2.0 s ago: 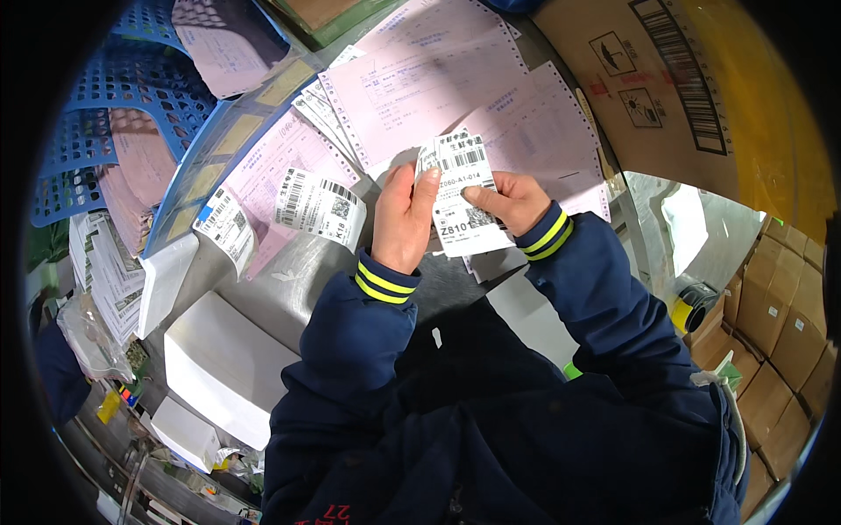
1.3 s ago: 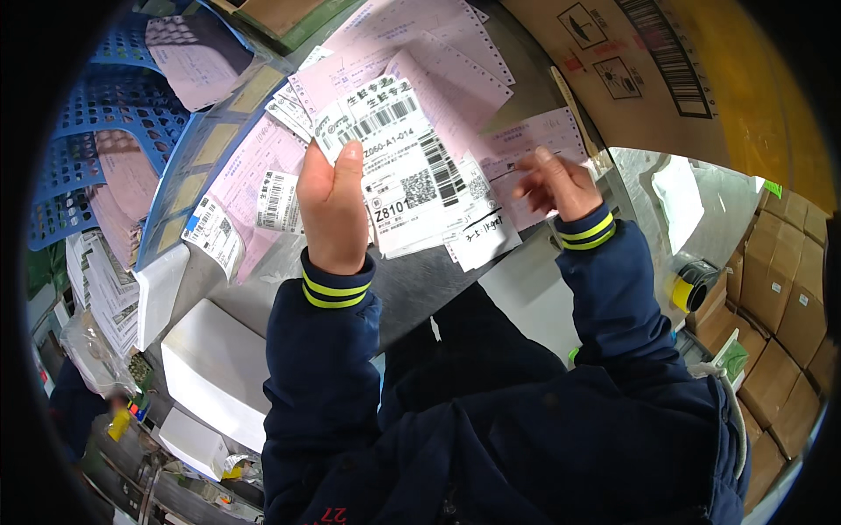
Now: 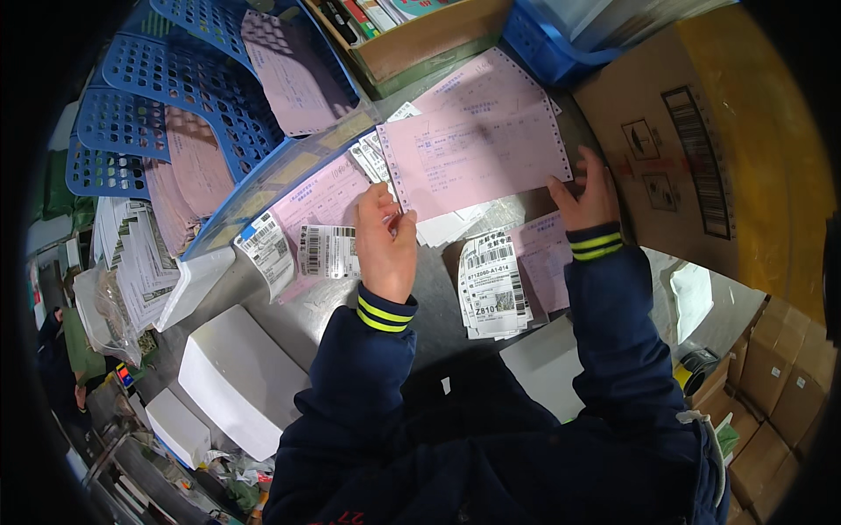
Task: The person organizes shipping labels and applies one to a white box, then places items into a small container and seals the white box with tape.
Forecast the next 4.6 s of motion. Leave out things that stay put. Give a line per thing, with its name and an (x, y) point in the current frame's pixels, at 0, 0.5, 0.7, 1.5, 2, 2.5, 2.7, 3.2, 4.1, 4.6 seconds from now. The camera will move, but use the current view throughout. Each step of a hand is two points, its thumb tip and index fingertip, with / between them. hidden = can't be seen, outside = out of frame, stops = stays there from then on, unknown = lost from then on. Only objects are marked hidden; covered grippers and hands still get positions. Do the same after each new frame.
pink perforated form: (474, 157) (489, 153) (505, 155) (513, 165) (533, 151) (482, 280) (479, 275) (484, 290) (494, 246) (488, 237)
K18 shipping label: (328, 251) (328, 251) (328, 251) (383, 219) (436, 189) (411, 308) (421, 302) (426, 311) (448, 290) (452, 279)
Q6 shipping label with pink form: hidden (405, 129) (405, 129) (405, 129) (405, 129) (405, 129) (405, 129) (458, 156) (467, 147) (465, 144)
left hand: (410, 215)/(384, 186) (437, 208)/(402, 176) (443, 245)/(425, 216) (352, 216)/(345, 196) (426, 162)/(425, 154) (400, 287)/(388, 271) (405, 280)/(390, 263) (415, 290)/(398, 271) (426, 278)/(406, 260) (425, 263)/(424, 251)
right hand: (553, 183)/(583, 149) (564, 160)/(565, 152) (582, 167)/(578, 165) (581, 182)/(578, 175) (585, 180)/(580, 168) (574, 240)/(576, 226) (528, 210)/(542, 184) (503, 188)/(528, 152) (518, 167)/(518, 172) (517, 164)/(515, 167)

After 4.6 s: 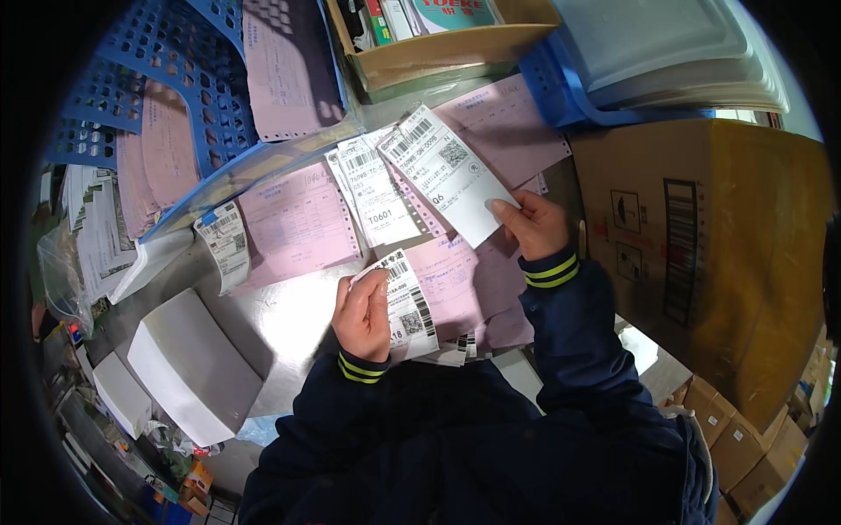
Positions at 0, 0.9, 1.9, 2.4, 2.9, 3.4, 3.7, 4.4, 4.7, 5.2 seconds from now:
pink perforated form: (449, 286) (472, 268) hidden hidden hidden hidden hidden hidden hidden hidden
K18 shipping label: (406, 308) (418, 301) (397, 266) (391, 270) (395, 264) (399, 276) (406, 283) (426, 243) (403, 198) (370, 188)
Q6 shipping label with pink form: (447, 175) (549, 161) (431, 314) (425, 313) (422, 318) (429, 319) (430, 321) (433, 310) (428, 282) (400, 260)
T0601 shipping label: (374, 193) (374, 193) (374, 193) (374, 193) (374, 193) (381, 192) (416, 169) (499, 118) (498, 120) (509, 131)
Q7 shipping label with pink form: hidden hidden hidden hidden hidden hidden (373, 197) (457, 171) (445, 166) (436, 154)
left hand: (381, 285)/(382, 273) (406, 290)/(391, 265) (408, 290)/(399, 282) (397, 294)/(393, 285) (399, 292)/(390, 287) (407, 294)/(374, 259) (419, 297)/(385, 261) (425, 274)/(404, 240) (413, 216)/(387, 181) (373, 208)/(351, 176)
right hand: (495, 202)/(492, 202) (614, 214)/(605, 207) (476, 346)/(479, 336) (525, 208)/(540, 182) (555, 234)/(564, 228) (414, 222)/(425, 161) (423, 195)/(439, 158) (547, 117)/(513, 117) (560, 117)/(519, 116) (543, 147)/(519, 144)

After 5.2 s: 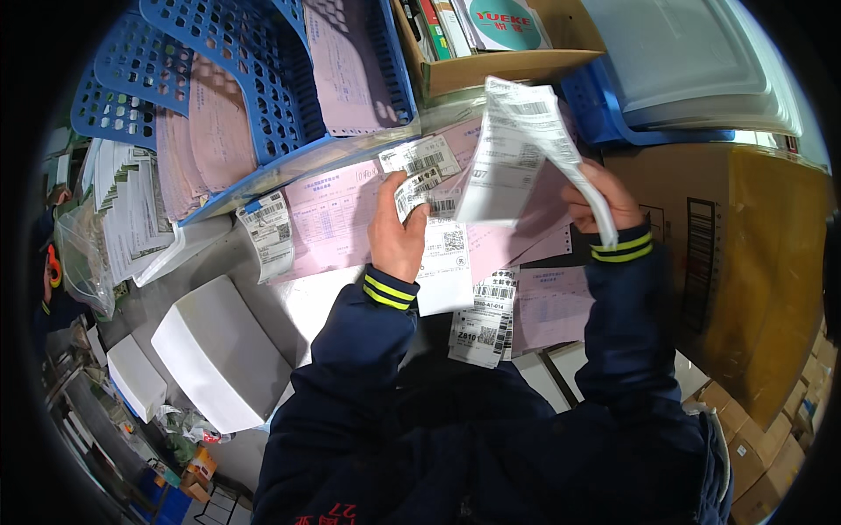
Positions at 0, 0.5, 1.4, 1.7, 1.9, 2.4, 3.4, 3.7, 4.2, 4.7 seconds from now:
K18 shipping label: (418, 188) (412, 167) (410, 154) (410, 154) (410, 154) (410, 154) (410, 154) (410, 154) hidden hidden
Q6 shipping label with pink form: (444, 259) (441, 233) hidden hidden hidden hidden hidden hidden hidden hidden
T0601 shipping label: (559, 147) (588, 155) (461, 237) (440, 227) (439, 228) (439, 228) (432, 247) (409, 278) (318, 422) (272, 480)
Q7 shipping label with pink form: (502, 164) (533, 194) (411, 222) (398, 203) stops
left hand: (421, 207)/(403, 175) (418, 191)/(392, 158) (434, 248)/(429, 226) (399, 240)/(388, 216) (402, 247)/(397, 234) (417, 232)/(413, 229) (411, 248)/(409, 225) (387, 287)/(381, 258) (307, 395)/(306, 382) (271, 461)/(269, 451)
right hand: (584, 163)/(563, 159) (614, 197)/(587, 188) (488, 239)/(478, 234) (464, 230)/(458, 231) (463, 232)/(458, 232) (456, 229)/(453, 229) (423, 178)/(443, 153) (432, 170)/(445, 149) (336, 421)/(333, 410) (280, 470)/(278, 464)

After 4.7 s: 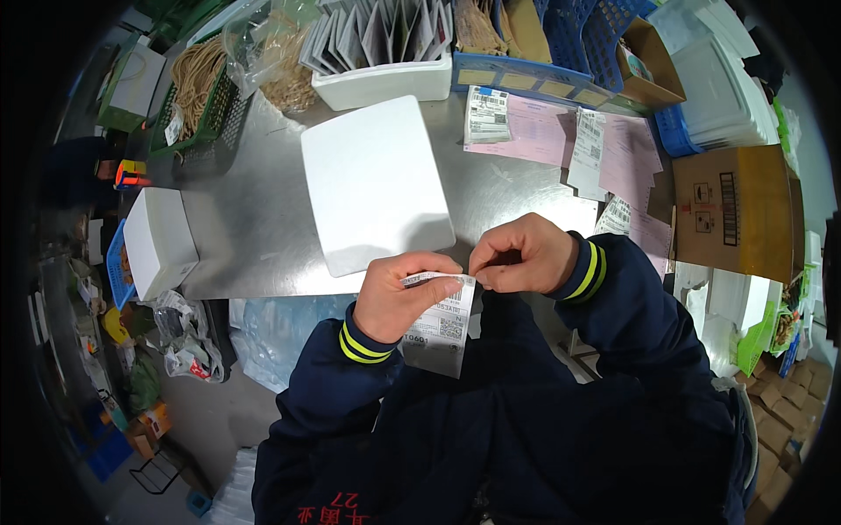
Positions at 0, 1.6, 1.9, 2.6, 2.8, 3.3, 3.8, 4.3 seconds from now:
closed white foam box: (377, 185) (387, 180) (389, 178) (118, 244) (123, 254) (128, 245) stops
left hand: (454, 288)/(455, 274) (371, 272)/(348, 253) (369, 258)/(348, 236) (144, 303)/(128, 291) (148, 306)/(132, 299) (180, 295)/(166, 288) (379, 233)/(383, 221) (409, 226)/(379, 193)
right hand: (487, 284)/(477, 281) (472, 170)/(470, 168) (454, 179)/(439, 173) (129, 264)/(132, 233) (158, 268)/(160, 241) (403, 247)/(402, 247) (573, 156)/(565, 149) unknown

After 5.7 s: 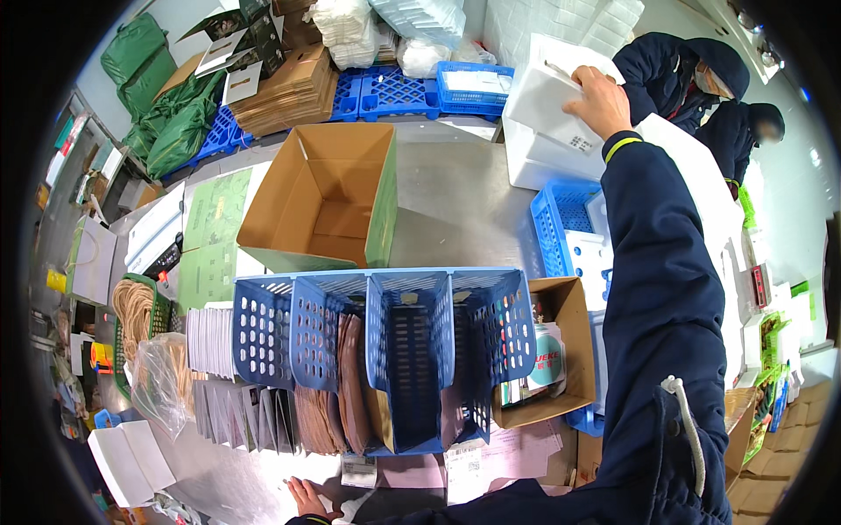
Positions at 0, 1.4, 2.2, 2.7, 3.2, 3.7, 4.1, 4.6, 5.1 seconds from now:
open white foam box: (559, 94) outside outside stops
left hand: (334, 510)/(304, 481) outside/(321, 518) outside/(262, 521) outside outside/(318, 518) outside/(320, 522) outside outside outside/(315, 524)
right hand: (571, 104)/(578, 80) outside outside outside outside (332, 515)/(329, 503) (182, 421)/(175, 411) (263, 399)/(288, 394) (309, 417)/(312, 398)

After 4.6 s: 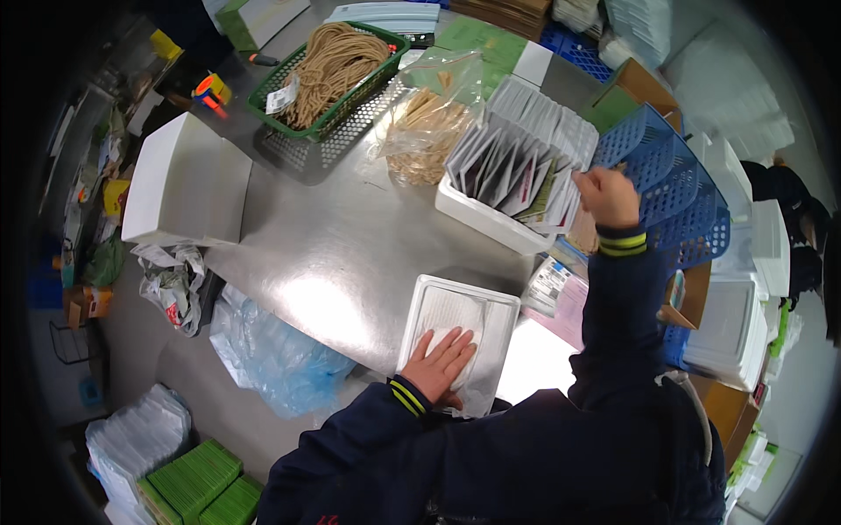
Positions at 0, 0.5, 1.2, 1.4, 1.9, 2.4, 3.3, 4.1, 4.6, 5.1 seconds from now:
green booklet: (541, 197) (546, 191) (454, 345) stops
small wooden utensil: hidden hidden hidden hidden hidden (469, 149) (505, 358) (501, 359) stops
clear plastic packet: hidden hidden hidden hidden hidden hidden hidden (693, 398) (714, 412) (613, 392)
left hand: (456, 406)/(470, 347) (449, 403)/(463, 342) (442, 414)/(457, 399) (452, 402)/(471, 371) (452, 400)/(470, 376) (449, 407)/(465, 374) (459, 369)/(480, 349) (417, 356)/(432, 333) (429, 370)/(445, 344) (457, 375)/(472, 347)
right hand: (571, 176)/(583, 189) (574, 218)/(588, 205) (492, 319)/(490, 308) (522, 294)/(517, 283) (432, 93)/(441, 90) (474, 141)/(479, 135) (486, 365)/(485, 350) (679, 419)/(698, 398) (713, 419)/(714, 419) (623, 439)/(624, 424)

